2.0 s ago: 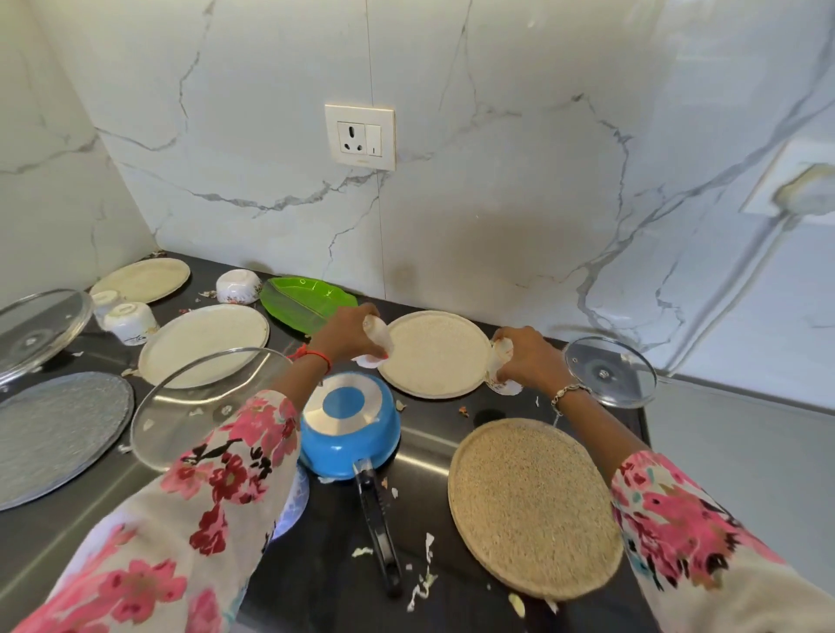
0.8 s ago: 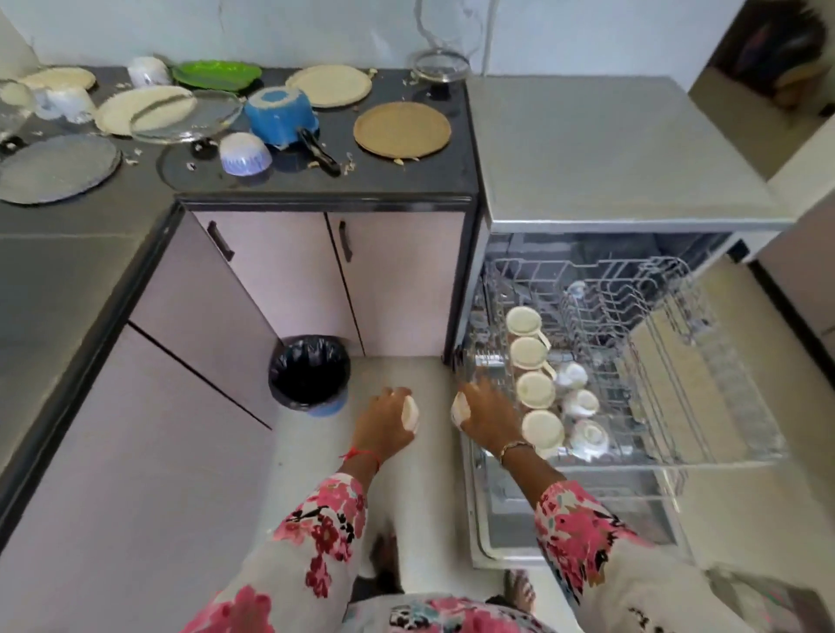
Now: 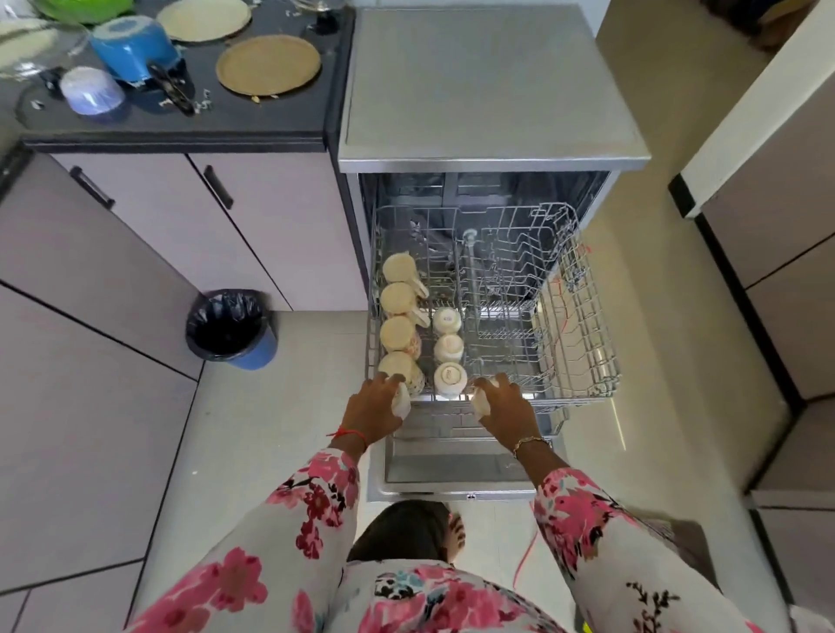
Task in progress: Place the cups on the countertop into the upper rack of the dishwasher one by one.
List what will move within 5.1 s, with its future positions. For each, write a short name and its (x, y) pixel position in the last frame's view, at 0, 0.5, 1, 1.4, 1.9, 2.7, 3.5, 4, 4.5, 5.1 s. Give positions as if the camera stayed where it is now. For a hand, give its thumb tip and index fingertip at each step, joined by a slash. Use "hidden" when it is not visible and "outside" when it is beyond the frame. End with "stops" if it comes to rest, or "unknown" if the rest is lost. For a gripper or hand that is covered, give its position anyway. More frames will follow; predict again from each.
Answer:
small white cup with red base mark: (480, 402) (473, 343) (453, 292) (443, 297) (438, 301) (440, 293) stops
small white teacup: (401, 401) (414, 346) (422, 310) (424, 304) (424, 307) (422, 299) (441, 259) (441, 263) stops
left hand: (401, 418)/(400, 379) (414, 360)/(415, 327) (425, 324)/(421, 294) (428, 315)/(422, 288) (429, 319)/(423, 291) (432, 311)/(416, 279) (405, 281)/(392, 247) (378, 290)/(369, 269) stops
right hand: (479, 416)/(478, 382) (472, 349)/(471, 320) (452, 293)/(451, 268) (443, 299)/(443, 274) (436, 299)/(438, 279) (434, 292)/(429, 276) (439, 277)/(440, 245) (438, 278)/(444, 248) (438, 277)/(441, 256) (436, 278)/(444, 256)

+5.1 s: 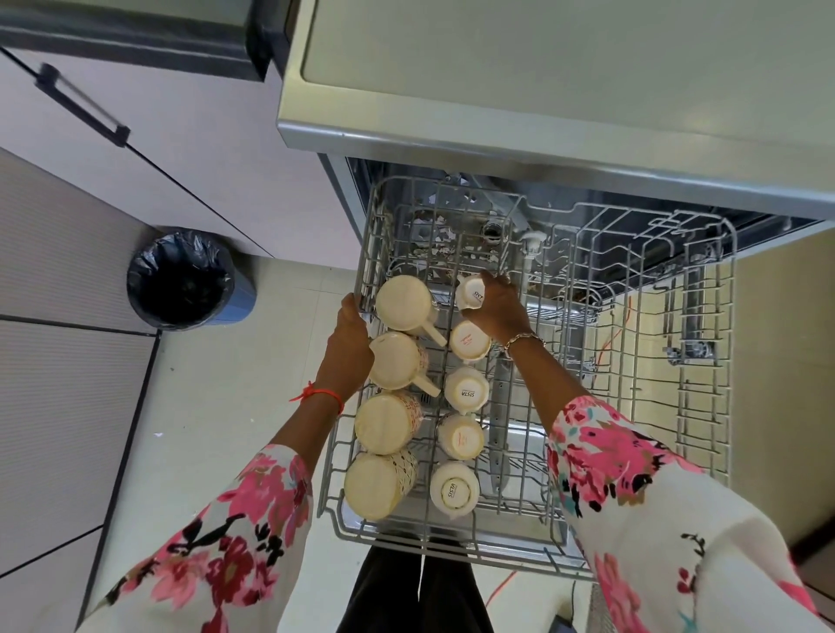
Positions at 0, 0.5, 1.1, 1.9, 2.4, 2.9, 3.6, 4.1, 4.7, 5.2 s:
left hand: (365, 341)/(357, 295) (356, 361)/(340, 320) (152, 485)/(150, 436) outside outside outside outside outside outside outside
right hand: (463, 312)/(483, 270) (457, 340)/(469, 296) (259, 453)/(284, 436) outside outside outside outside outside outside outside

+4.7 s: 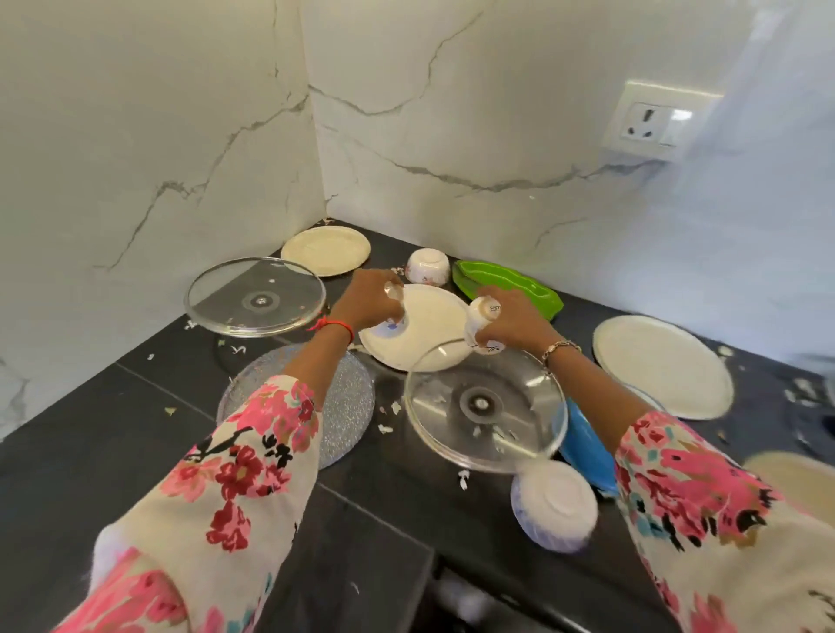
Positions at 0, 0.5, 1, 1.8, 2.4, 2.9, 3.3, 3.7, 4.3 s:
white patterned teacup: (484, 324) (666, 586) outside hidden outside outside outside stops
small white cup with blue motif: (389, 311) (535, 569) outside hidden outside outside outside outside outside
left hand: (401, 321)/(400, 298) (564, 596)/(547, 529) outside unknown
right hand: (471, 344)/(477, 300) (654, 620)/(638, 522) outside unknown

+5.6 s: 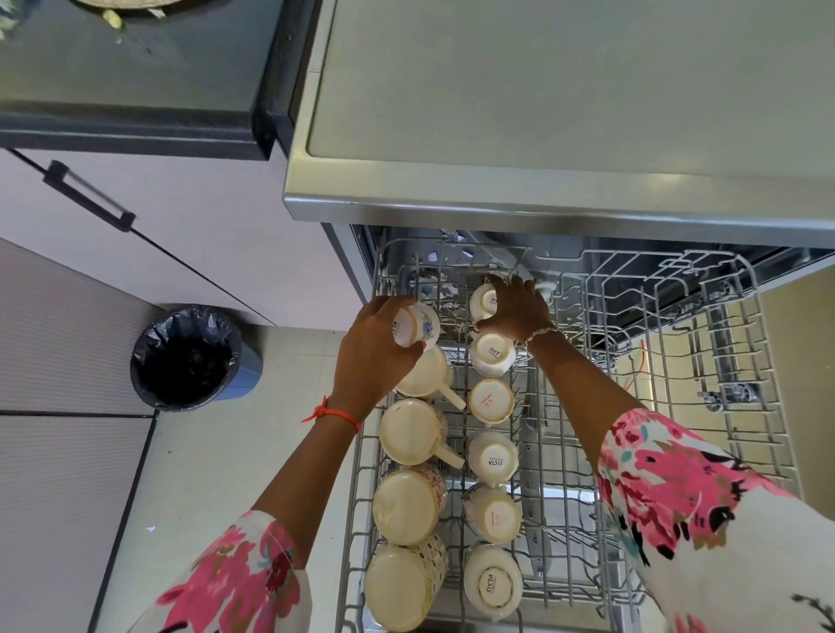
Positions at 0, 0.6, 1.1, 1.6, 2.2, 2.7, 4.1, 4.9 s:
small white cup with blue motif: (416, 326) (425, 328) (424, 303) (414, 319) stops
left hand: (423, 343)/(409, 300) (442, 354)/(395, 268) (369, 371)/(367, 342) (373, 379)/(369, 338) (303, 509)/(297, 468) outside/(1, 587) outside outside
right hand: (475, 329)/(492, 277) (429, 365)/(410, 300) (424, 326)/(424, 281) (436, 334)/(421, 291) (417, 421)/(414, 387) (133, 535)/(154, 497) outside outside

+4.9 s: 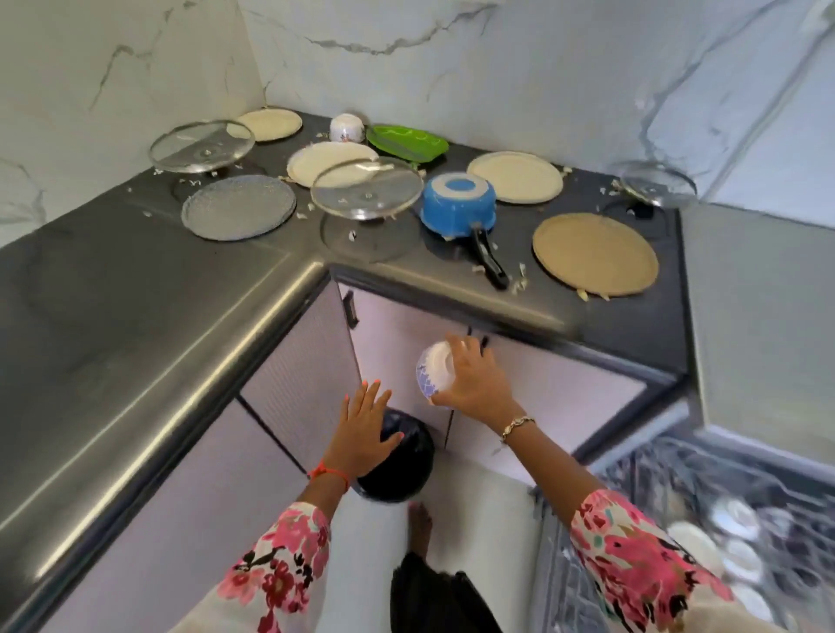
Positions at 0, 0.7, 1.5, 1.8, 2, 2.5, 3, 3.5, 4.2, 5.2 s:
white bowl with blue pattern: (438, 371) outside outside outside outside outside stops
white bowl with red flowers: (346, 128) (346, 128) (346, 128) (346, 128) (346, 128) (346, 128) (346, 128) (346, 128) (346, 128) (334, 116)
left hand: (404, 428)/(386, 386) outside outside outside outside outside outside (352, 365)/(352, 351) (278, 174)/(273, 162) (291, 148)/(281, 139)
right hand: (431, 399)/(447, 337) outside outside outside outside outside (567, 609)/(568, 578) (440, 331)/(441, 322) (330, 125)/(337, 123) (323, 115)/(331, 92)

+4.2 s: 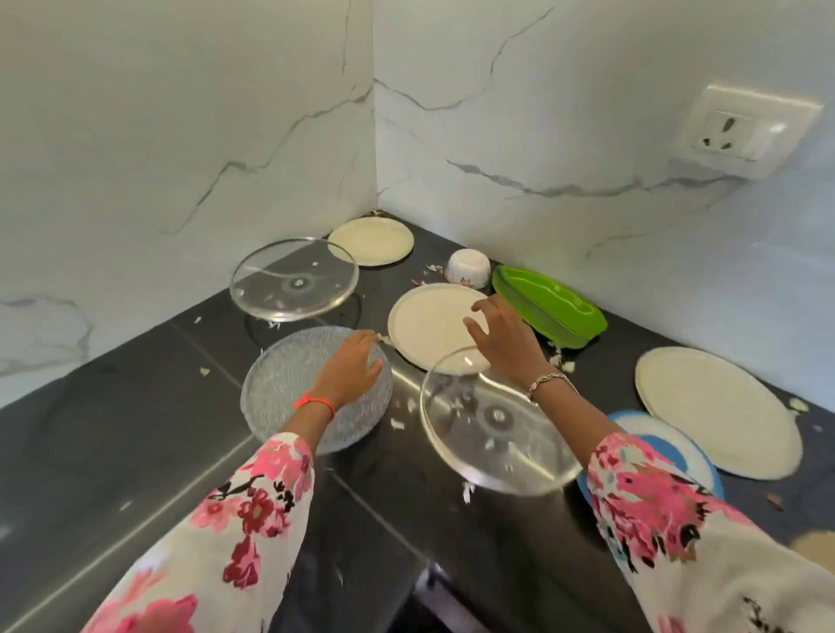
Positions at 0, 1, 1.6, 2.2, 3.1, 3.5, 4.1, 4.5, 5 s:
white bowl with red flowers: (467, 268) (457, 255) (502, 337) outside hidden hidden hidden outside outside
left hand: (380, 362)/(376, 338) (399, 294)/(388, 276) (398, 334)/(400, 317) outside unknown
right hand: (469, 319)/(476, 311) (446, 258)/(461, 230) (479, 345)/(504, 299) outside unknown

